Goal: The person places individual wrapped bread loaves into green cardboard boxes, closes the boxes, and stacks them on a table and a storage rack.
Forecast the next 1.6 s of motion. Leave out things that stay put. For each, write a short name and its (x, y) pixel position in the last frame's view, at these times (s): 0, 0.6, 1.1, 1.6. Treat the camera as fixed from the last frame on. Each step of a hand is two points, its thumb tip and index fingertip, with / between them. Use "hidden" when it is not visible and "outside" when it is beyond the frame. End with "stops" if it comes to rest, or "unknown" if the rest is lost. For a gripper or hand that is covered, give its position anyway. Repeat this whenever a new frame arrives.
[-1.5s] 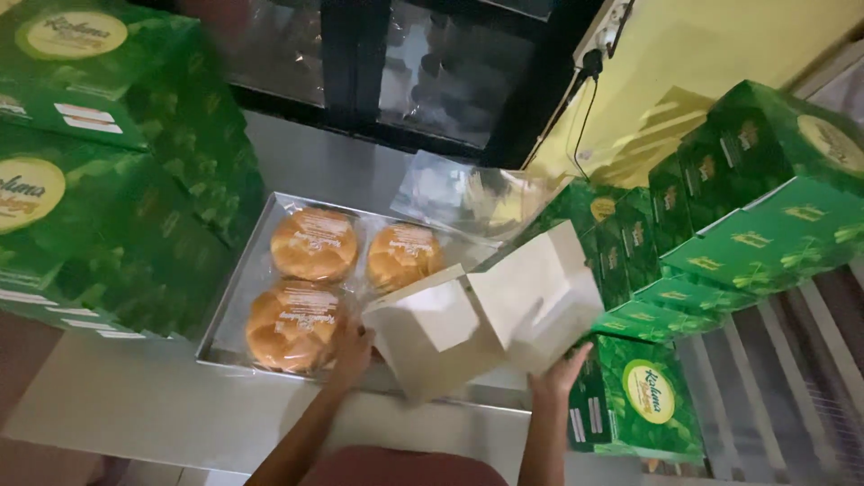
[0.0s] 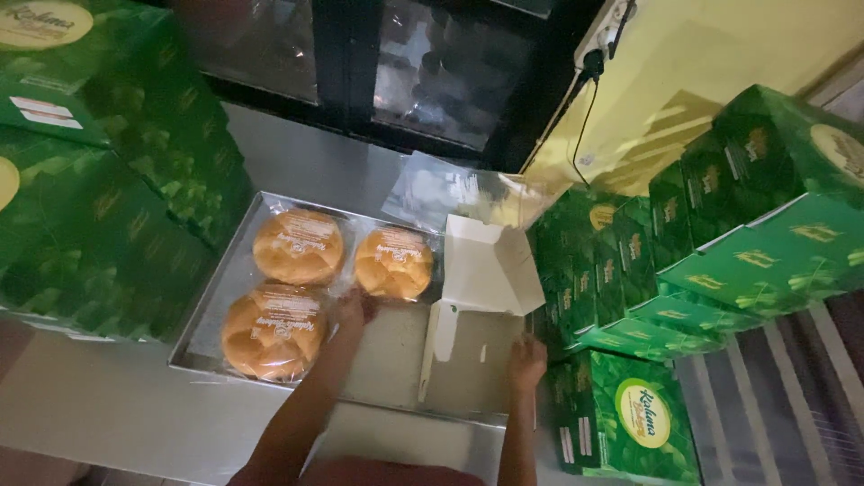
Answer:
plastic-wrapped round bread loaf: (394, 263) (370, 274) (396, 356) (374, 400)
left hand: (359, 280)/(358, 290) (367, 262)/(370, 250) (349, 314)/(365, 317) (320, 348)/(335, 354)
right hand: (518, 342)/(528, 334) (513, 344)/(518, 337) (454, 360)/(448, 338) (446, 386)/(436, 380)

